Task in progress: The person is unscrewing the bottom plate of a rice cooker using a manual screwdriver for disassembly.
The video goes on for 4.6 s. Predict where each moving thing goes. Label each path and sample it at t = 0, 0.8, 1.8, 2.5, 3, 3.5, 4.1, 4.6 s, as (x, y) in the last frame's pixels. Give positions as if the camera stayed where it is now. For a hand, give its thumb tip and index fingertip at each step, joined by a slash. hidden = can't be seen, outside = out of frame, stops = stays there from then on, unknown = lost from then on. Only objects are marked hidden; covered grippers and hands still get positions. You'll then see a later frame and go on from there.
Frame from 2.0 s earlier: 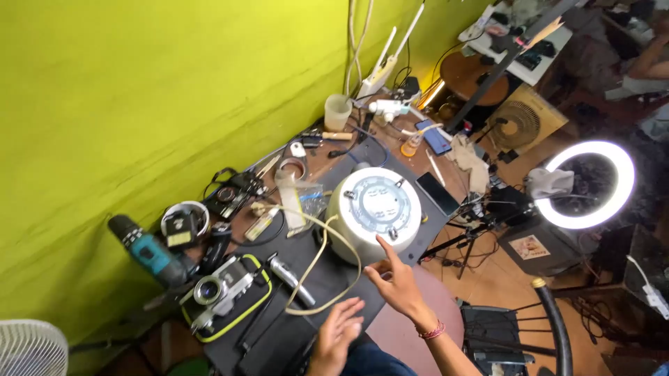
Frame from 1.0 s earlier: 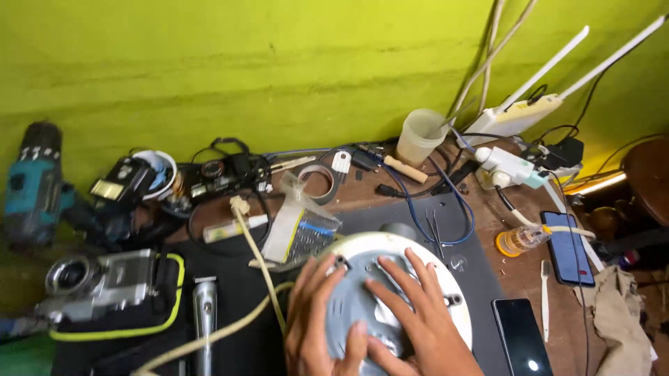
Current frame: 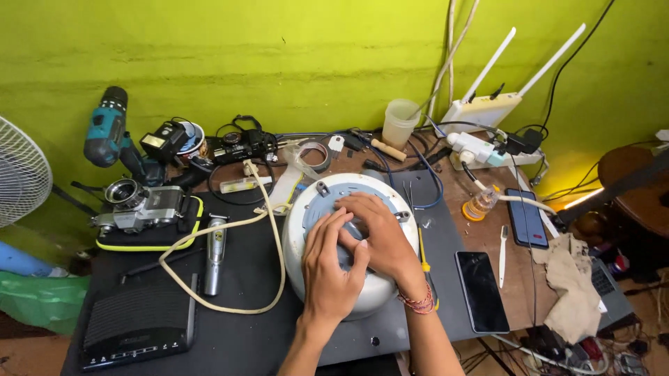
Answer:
yellow and black screwdriver: (424, 265) (424, 265) (424, 265) (424, 265) (424, 265) (429, 258) (438, 256) (407, 231)
left hand: (359, 245)/(350, 217) (349, 249)/(353, 242) unknown
right hand: (338, 227)/(334, 206) (365, 270)/(363, 258) unknown

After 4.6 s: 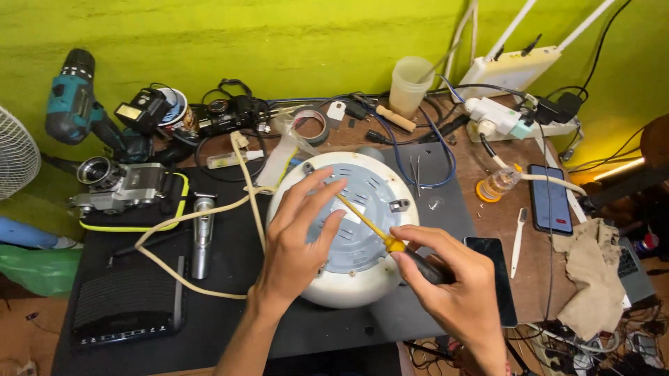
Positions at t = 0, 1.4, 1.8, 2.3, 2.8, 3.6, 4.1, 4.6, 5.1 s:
yellow and black screwdriver: (393, 243) (281, 139) (285, 140) (287, 136) (287, 135) (282, 140) (285, 139) (280, 140) (280, 129)
left hand: (335, 206)/(342, 183) (289, 178)/(290, 171) (290, 179)/(292, 173) (292, 178)/(294, 174) (292, 179)/(293, 175) (291, 177)/(293, 174) (292, 177)/(295, 173) (291, 177)/(292, 175) (284, 140)/(287, 110)
right hand: (397, 252)/(395, 234) (255, 120)/(275, 74) (255, 115)/(288, 81) (253, 113)/(287, 79) (252, 113)/(288, 83) (246, 117)/(284, 87) (251, 114)/(294, 90) (244, 122)/(275, 85) (254, 108)/(302, 88)

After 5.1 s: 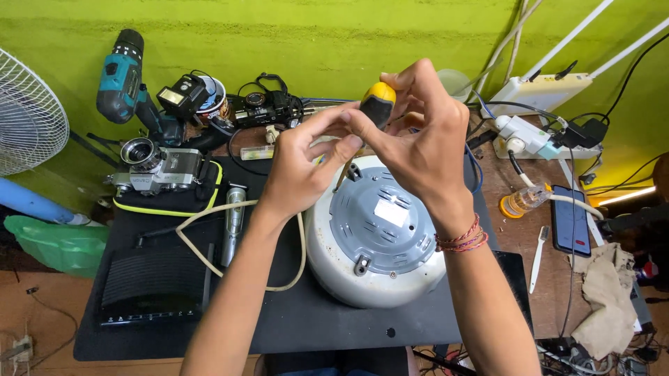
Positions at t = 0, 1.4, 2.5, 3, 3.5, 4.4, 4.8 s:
yellow and black screwdriver: (363, 134) (342, 133) (350, 125) (348, 127) (362, 137) (344, 132) (344, 126)
left hand: (358, 144)/(359, 115) (346, 148)/(346, 143) (356, 148)/(352, 129) (350, 151)/(357, 150) (360, 153)/(365, 148) (352, 143)/(354, 147) (358, 139)/(356, 136)
right hand: (341, 111)/(388, 96) (320, 115)/(353, 87) (329, 121)/(376, 112) (317, 115)/(385, 135) (349, 127)/(371, 115) (336, 106)/(370, 101) (327, 125)/(345, 99)

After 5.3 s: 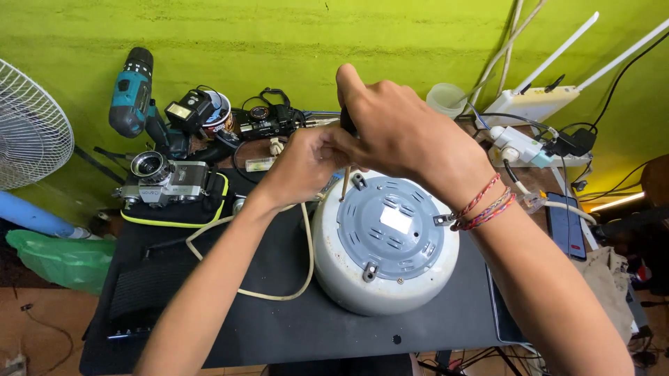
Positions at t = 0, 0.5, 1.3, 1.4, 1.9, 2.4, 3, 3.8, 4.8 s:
yellow and black screwdriver: (348, 141) (349, 148) (353, 150) (352, 150) (348, 149) (356, 150) (360, 154) (359, 145) (367, 152)
left hand: (354, 159)/(364, 159) (347, 160)/(343, 171) (354, 168)/(362, 166) (352, 167)/(360, 166) (346, 167)/(339, 183) (347, 172)/(362, 161) (356, 171)/(362, 175) (355, 169)/(365, 171) (369, 170)/(377, 172)
right hand: (321, 137)/(355, 114) (349, 151)/(341, 124) (342, 153)/(346, 127) (345, 155)/(343, 130) (327, 148)/(384, 138) (340, 156)/(389, 147) (353, 160)/(378, 140) (330, 139)/(385, 130) (362, 153)/(376, 127)

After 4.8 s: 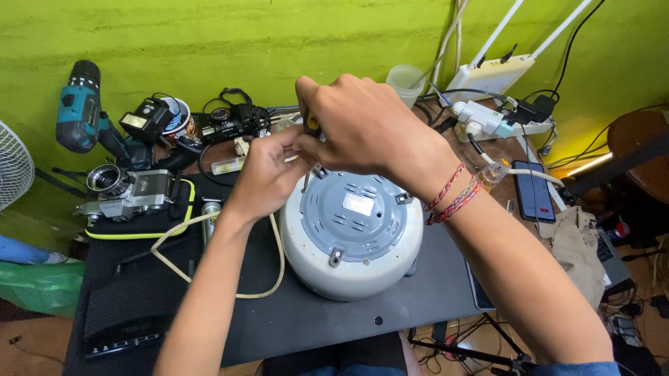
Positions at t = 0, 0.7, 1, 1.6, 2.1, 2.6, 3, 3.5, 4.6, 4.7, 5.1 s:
yellow and black screwdriver: (311, 139) (310, 145) (315, 140) (304, 145) (312, 137) (296, 139) (300, 141) (305, 135) stops
left hand: (317, 157)/(324, 158) (318, 156)/(321, 149) (317, 156)/(325, 157) (308, 156)/(308, 136) (323, 148)/(322, 135) (305, 154)/(309, 153) (312, 152)/(309, 132) (312, 159)/(313, 160) (312, 158)/(323, 157) (317, 156)/(310, 141) (309, 155)/(320, 160)
right hand: (306, 140)/(317, 113) (320, 155)/(306, 134) (292, 130)/(343, 121) (307, 149)/(306, 130) (315, 145)/(310, 125) (289, 149)/(310, 108) (313, 152)/(293, 119) (287, 142)/(321, 119) (292, 142)/(321, 117) (300, 147)/(308, 125) (305, 144)/(308, 120)

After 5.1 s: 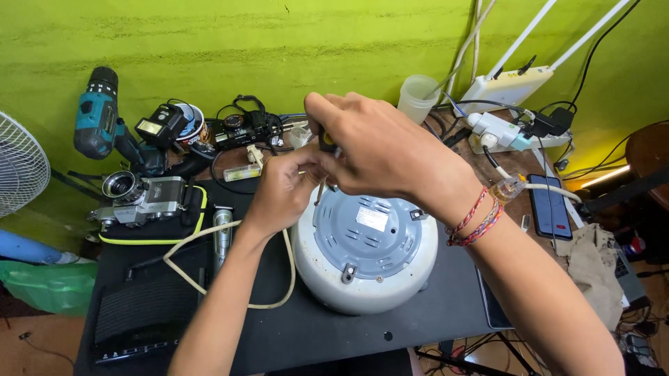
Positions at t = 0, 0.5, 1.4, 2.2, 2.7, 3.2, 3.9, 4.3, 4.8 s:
yellow and black screwdriver: (325, 150) (313, 160) (325, 153) (331, 153) (346, 140) (341, 157) (328, 164) (305, 154) (310, 152)
left hand: (325, 167)/(336, 173) (316, 176)/(317, 153) (328, 171)/(317, 147) (328, 172)/(330, 160) (342, 163)/(353, 168) (342, 176)/(346, 160) (331, 180)/(321, 178) (308, 173)/(285, 195) (305, 176)/(305, 182)
right hand: (323, 157)/(327, 134) (340, 169)/(310, 151) (321, 167)/(325, 139) (323, 169)/(327, 146) (317, 147)/(348, 123) (340, 172)/(340, 146) (313, 178)/(327, 160) (277, 163)/(296, 134) (287, 149)/(314, 129)

